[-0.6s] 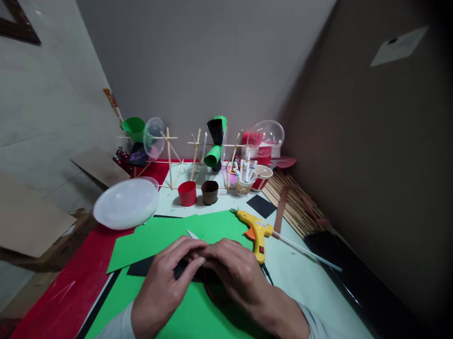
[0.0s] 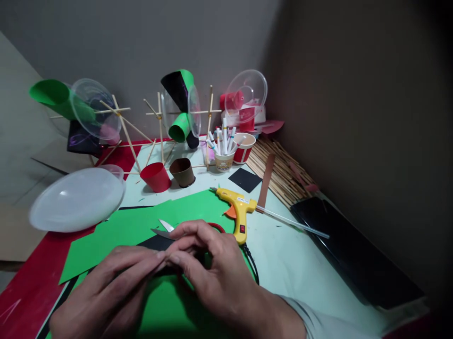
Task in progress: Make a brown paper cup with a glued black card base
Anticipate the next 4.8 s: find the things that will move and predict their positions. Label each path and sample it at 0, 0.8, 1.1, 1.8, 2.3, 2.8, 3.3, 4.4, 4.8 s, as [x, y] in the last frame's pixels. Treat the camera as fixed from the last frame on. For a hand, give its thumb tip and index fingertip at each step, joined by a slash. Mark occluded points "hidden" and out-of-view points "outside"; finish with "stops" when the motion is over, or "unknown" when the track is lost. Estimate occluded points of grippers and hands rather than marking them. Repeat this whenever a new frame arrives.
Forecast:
right hand: [168, 253]/[167, 241] [172, 263]/[160, 244] [165, 255]/[165, 236] [162, 273]/[159, 254] [151, 281]/[156, 288] [182, 260]/[193, 289] [188, 253]/[212, 280] [199, 198]/[200, 205] [207, 206]/[197, 212]

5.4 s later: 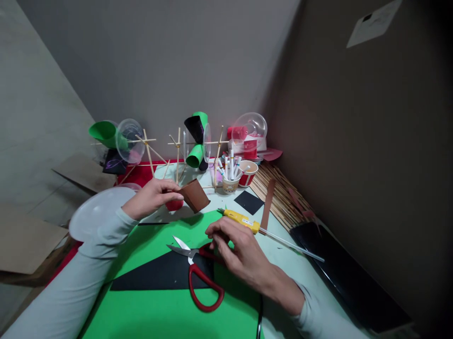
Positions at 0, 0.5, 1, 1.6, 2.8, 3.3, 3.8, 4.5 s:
brown paper cup: [195, 196] [193, 212] [198, 217] [222, 214] [222, 216] [225, 217] [221, 215] [193, 190]
left hand: [187, 196]/[179, 201] [181, 210]/[178, 214] [183, 211]/[178, 220] [214, 221]/[211, 235] [226, 230]/[223, 242] [207, 224]/[221, 226] [212, 224]/[214, 229] [189, 198]/[186, 195]
right hand: [216, 235]/[207, 240] [221, 221]/[215, 215] [224, 222]/[218, 217] [235, 211]/[229, 193] [234, 206]/[222, 223] [237, 201]/[224, 215] [236, 203]/[215, 217] [223, 213]/[218, 205]

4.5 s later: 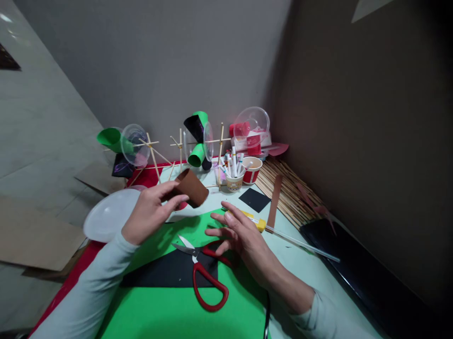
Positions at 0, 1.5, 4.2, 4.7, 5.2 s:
brown paper cup: [192, 188] [183, 192] [176, 191] [176, 191] hidden
paper cup wheel with purple drawing: [118, 152] [118, 152] [113, 125] [83, 98] [108, 190]
clear round plastic lid: [135, 145] [135, 145] [135, 124] [113, 101] [152, 188]
left hand: [189, 196]/[186, 194] [171, 189]/[179, 189] [151, 206]/[158, 198] [141, 189]/[153, 185] outside/[25, 148]
right hand: [222, 210]/[220, 203] [199, 227]/[202, 229] [154, 141]/[156, 133] [137, 127]/[146, 129] [191, 193]/[192, 208]

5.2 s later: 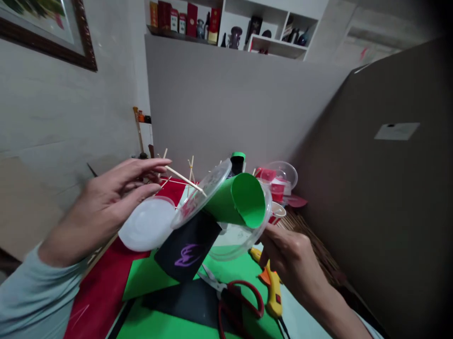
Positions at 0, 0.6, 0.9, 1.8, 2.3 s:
paper cup wheel with purple drawing: [214, 215] [246, 282] [245, 294] [243, 274] [248, 282]
clear round plastic lid: [239, 221] [286, 289] [279, 294] [272, 257] [277, 259]
left hand: [162, 184]/[169, 167] [199, 240]/[201, 246] [204, 261]/[201, 272] [197, 272]/[211, 274] [200, 276]/[216, 278]
right hand: [259, 232]/[256, 245] [288, 280]/[295, 311] [287, 267]/[277, 261] [273, 280]/[257, 271] [277, 275]/[260, 275]

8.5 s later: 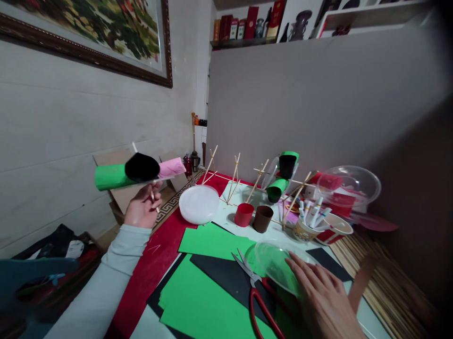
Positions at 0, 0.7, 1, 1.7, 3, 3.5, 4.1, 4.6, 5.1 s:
paper cup wheel with purple drawing: [140, 172] [146, 202] hidden hidden hidden hidden hidden hidden hidden
left hand: [148, 180]/[154, 179] [159, 192]/[163, 194] [169, 193]/[168, 194] [245, 173]/[245, 167] [243, 165]/[244, 163] [216, 148]/[213, 146] [207, 185]/[205, 189] [210, 191]/[210, 191] [207, 191]/[207, 192]
right hand: [306, 283]/[287, 262] [304, 285]/[284, 262] [310, 287]/[286, 260] [291, 282]/[280, 262] [307, 176]/[310, 173] [300, 173]/[300, 174] [302, 175]/[303, 175] [301, 177]/[302, 177] [315, 177]/[314, 177]

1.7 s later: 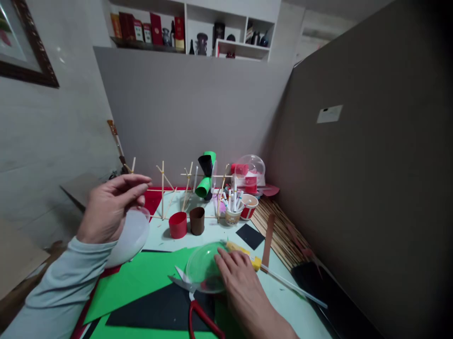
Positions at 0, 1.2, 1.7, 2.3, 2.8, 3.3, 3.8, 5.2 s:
stack of whitish plastic lids: [130, 235] [130, 235] [130, 235] [130, 235] [130, 235] [130, 235] [113, 243] [109, 232]
left hand: [149, 188]/[148, 181] [164, 175]/[165, 173] [130, 162]/[127, 161] [130, 209]/[130, 213] [134, 215]/[137, 214] [130, 216]/[132, 217] [124, 215]/[124, 213] [114, 216]/[119, 221]
right hand: [224, 272]/[214, 258] [223, 171]/[225, 168] [219, 170]/[220, 170] [221, 171]/[222, 170] [220, 172]/[222, 172] [228, 170]/[229, 171] [139, 254]/[131, 242] [128, 229]/[133, 225]

